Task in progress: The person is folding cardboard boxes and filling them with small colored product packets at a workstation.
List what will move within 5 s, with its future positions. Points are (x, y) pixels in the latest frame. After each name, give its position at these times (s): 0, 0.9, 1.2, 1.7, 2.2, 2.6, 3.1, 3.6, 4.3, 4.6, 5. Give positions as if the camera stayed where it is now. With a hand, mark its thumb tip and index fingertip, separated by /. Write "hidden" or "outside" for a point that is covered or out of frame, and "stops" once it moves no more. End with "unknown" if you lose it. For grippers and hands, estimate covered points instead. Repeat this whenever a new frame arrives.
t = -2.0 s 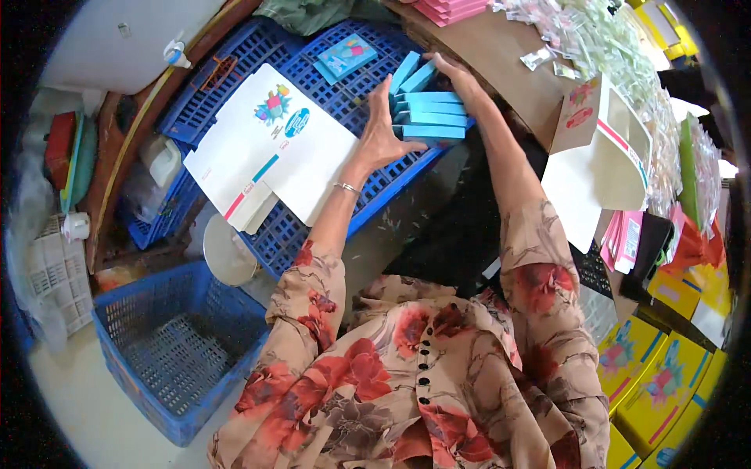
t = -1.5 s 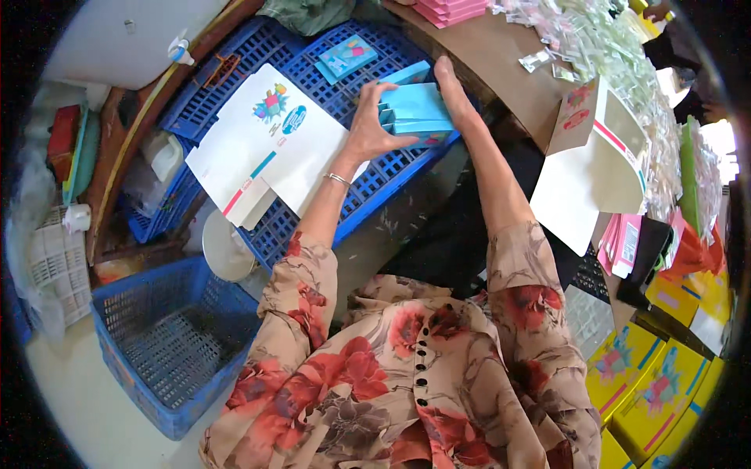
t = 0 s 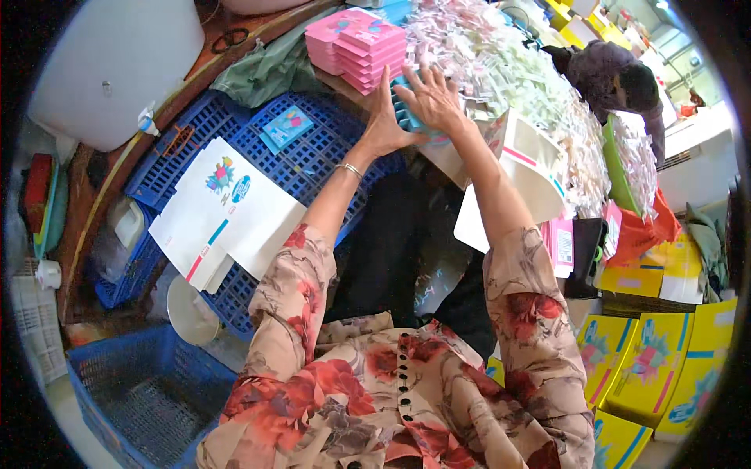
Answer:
stack of blue packets: (407, 108) (420, 108) (425, 110) (421, 110) (402, 116) (500, 203) (489, 173) (509, 173) (526, 172) (527, 175) (539, 180)
white cardboard display box with window: (522, 174) (522, 174) (522, 174) (522, 174) (522, 174) (522, 168) (503, 155) (512, 158) (522, 166) (527, 168) (540, 173)
left hand: (432, 139)/(386, 68) (418, 134)/(395, 81) (424, 137)/(401, 78) (419, 136)/(396, 79) (416, 135)/(393, 85) (492, 202)/(467, 172) (503, 162)/(489, 166) (524, 161)/(482, 157) (524, 163)/(499, 161) (515, 138)/(518, 145) (533, 174)/(533, 168)
right hand: (396, 93)/(407, 66) (475, 71)/(450, 83) (466, 78)/(439, 88) (490, 65)/(462, 63) (403, 84)/(426, 56) (551, 138)/(554, 129) (527, 123)/(528, 115) (549, 130)/(545, 124) (549, 138)/(539, 134) (556, 144)/(548, 139) (573, 156)/(565, 155)

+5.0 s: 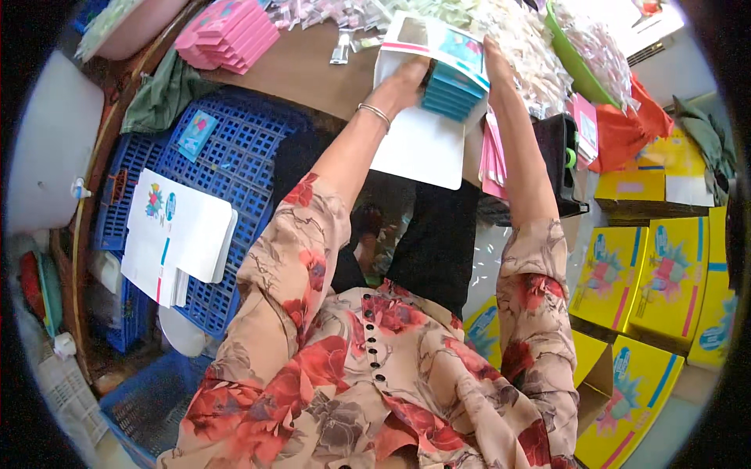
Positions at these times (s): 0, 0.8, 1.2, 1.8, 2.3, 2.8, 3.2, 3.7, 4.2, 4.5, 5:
stack of blue packets: (455, 80) (440, 75) (428, 78) stops
stack of pink packets: (239, 34) (239, 34) (239, 34) (227, 45) (236, 49) (253, 54) (252, 62) (258, 60) stops
white cardboard display box with window: (432, 70) (414, 70) (411, 64) stops
left hand: (442, 76)/(444, 70) (420, 111)/(409, 90) (409, 121)/(397, 86) (177, 45)/(204, 60) (200, 30)/(216, 37) (246, 58)/(208, 58) (263, 87)/(199, 62) (267, 86)/(202, 50) (258, 85)/(199, 52) (259, 88)/(214, 50) (257, 90)/(216, 52)
right hand: (484, 38)/(475, 41) (469, 31)/(450, 38) (495, 24)/(489, 16) (209, 15)/(233, 24) (213, 30)/(245, 32) (256, 47)/(257, 43) (236, 21)/(238, 2) outside (286, 3)/(261, 24) (281, 12)/(265, 24) (299, 4)/(272, 20)

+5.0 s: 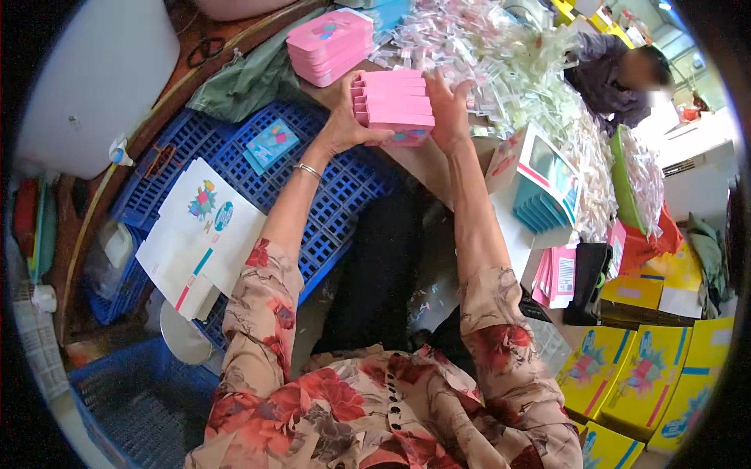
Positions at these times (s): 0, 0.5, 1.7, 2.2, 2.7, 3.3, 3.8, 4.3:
stack of pink packets: (394, 104) (397, 103) (499, 238) (494, 208) (484, 188) (496, 179) (488, 171) (488, 168)
white cardboard display box with window: (534, 186) (534, 186) (534, 186) (528, 183) (525, 175) (524, 168) stops
left hand: (394, 136)/(364, 71) (399, 133)/(371, 70) (479, 235)/(474, 209) (491, 195)/(483, 190) (485, 173)/(470, 169) (497, 163)/(478, 164) (486, 151)/(467, 151) (488, 150)/(474, 151)
right hand: (465, 75)/(421, 67) (458, 74)/(420, 68) (554, 177)/(568, 147) (526, 183)/(545, 149) (531, 178)/(541, 151) (529, 173)/(544, 146) (524, 182)/(541, 145) (532, 179)/(549, 142)

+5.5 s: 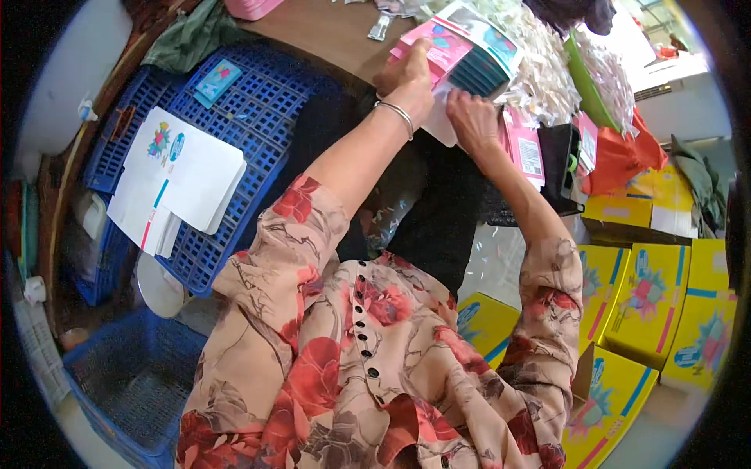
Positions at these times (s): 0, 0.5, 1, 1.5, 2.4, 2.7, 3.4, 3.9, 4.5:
stack of blue packets: (483, 66) (483, 66) (483, 66) (510, 56) (492, 52) (491, 53) (486, 56) (475, 56) (475, 56)
stack of pink packets: (434, 52) (425, 52) (418, 57) (417, 54) (419, 54) (421, 52) (425, 54) (416, 53) (428, 49)
white cardboard display box with window: (466, 49) (465, 54) (465, 50) (469, 47) (462, 44) (465, 43) (467, 44) (450, 46) (455, 48)
left hand: (421, 41)/(414, 57) (414, 38)/(409, 49) (415, 43)/(409, 54) (406, 39)/(408, 47) (416, 39)/(413, 49) (418, 41)/(411, 53) (416, 51)/(407, 63) (410, 42)/(399, 48) (431, 32)/(417, 45)
right hand: (460, 104)/(456, 83) (449, 99)/(451, 98) (450, 86)/(451, 90) (466, 65)/(469, 67) (473, 65)/(474, 63) (472, 76)/(472, 77) (475, 77)/(475, 81) (461, 16)/(467, 15) (472, 23)/(479, 19)

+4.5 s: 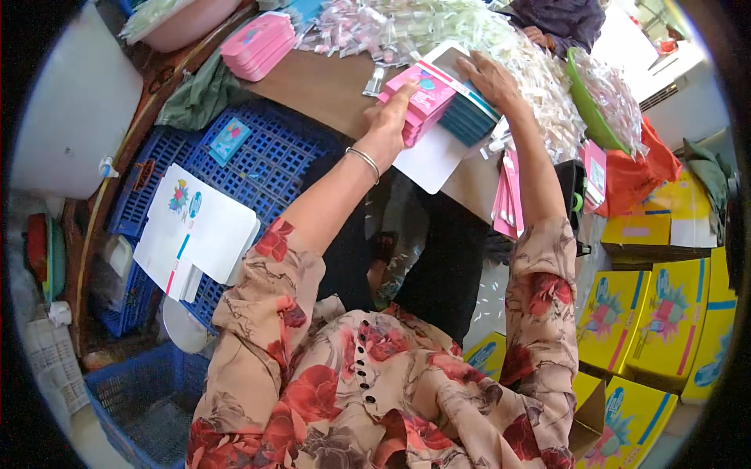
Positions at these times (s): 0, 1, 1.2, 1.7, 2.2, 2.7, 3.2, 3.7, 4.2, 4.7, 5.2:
stack of pink packets: (419, 100) (421, 92) (422, 91) (431, 90) (429, 87) (430, 89) (427, 91) (419, 87) (430, 101) (425, 102) (416, 101)
white cardboard display box with window: (449, 91) (444, 87) (451, 89) (461, 87) (456, 87) (460, 89) (462, 86) (445, 86) (471, 97) (473, 101) (454, 99)
left hand: (419, 83)/(408, 96) (413, 85)/(401, 94) (408, 79)/(411, 92) (426, 86)/(409, 112) (419, 75)/(415, 101) (421, 83)/(416, 98) (420, 77)/(418, 96) (414, 82)/(382, 110) (442, 94)/(393, 125) (439, 91)/(389, 112) (442, 145)/(364, 86)
right hand: (461, 63)/(470, 56) (457, 108)/(460, 103) (449, 122)/(450, 120) (463, 124)/(464, 121) (452, 139)/(450, 134) (448, 135)/(453, 138) (452, 129)/(455, 130) (443, 133)/(448, 132) (477, 57)/(490, 53) (477, 56)/(488, 53) (468, 72)/(461, 61)

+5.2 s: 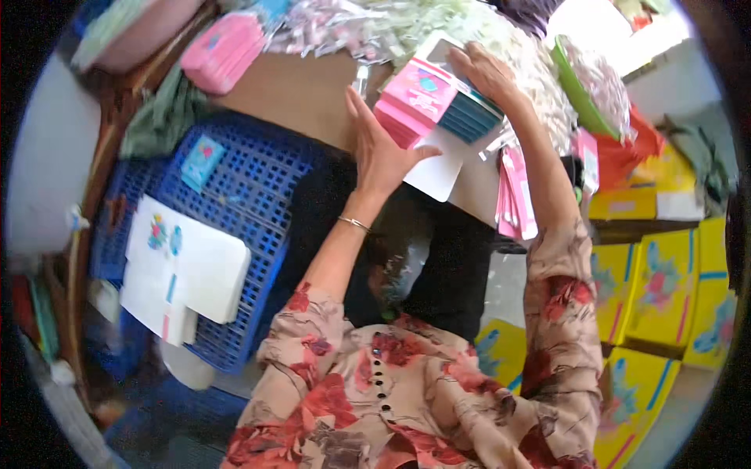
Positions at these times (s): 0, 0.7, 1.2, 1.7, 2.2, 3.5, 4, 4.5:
stack of blue packets: (471, 115) (471, 115) (471, 115) (468, 118) (455, 145) (417, 95) (433, 96) (429, 90)
stack of pink packets: (414, 103) (424, 84) (413, 92) (410, 93) (413, 105) (445, 66) (460, 89) (452, 95)
white cardboard display box with window: (446, 94) (436, 89) (436, 89) (433, 96) (432, 120) (429, 104) (438, 102) (430, 105)
left hand: (442, 149)/(354, 89) (444, 102)/(420, 72) (376, 103)/(344, 95) (383, 107)/(335, 109) (365, 171)/(366, 168) (412, 98)/(349, 63) (416, 78)/(384, 52) (403, 70)/(387, 58)
right hand: (461, 65)/(452, 53) (439, 51)/(455, 52) (446, 58)/(447, 53) (442, 58)/(450, 54) (459, 87)/(476, 90) (418, 96)/(432, 57) (482, 81)/(473, 63) (465, 76)/(467, 59)

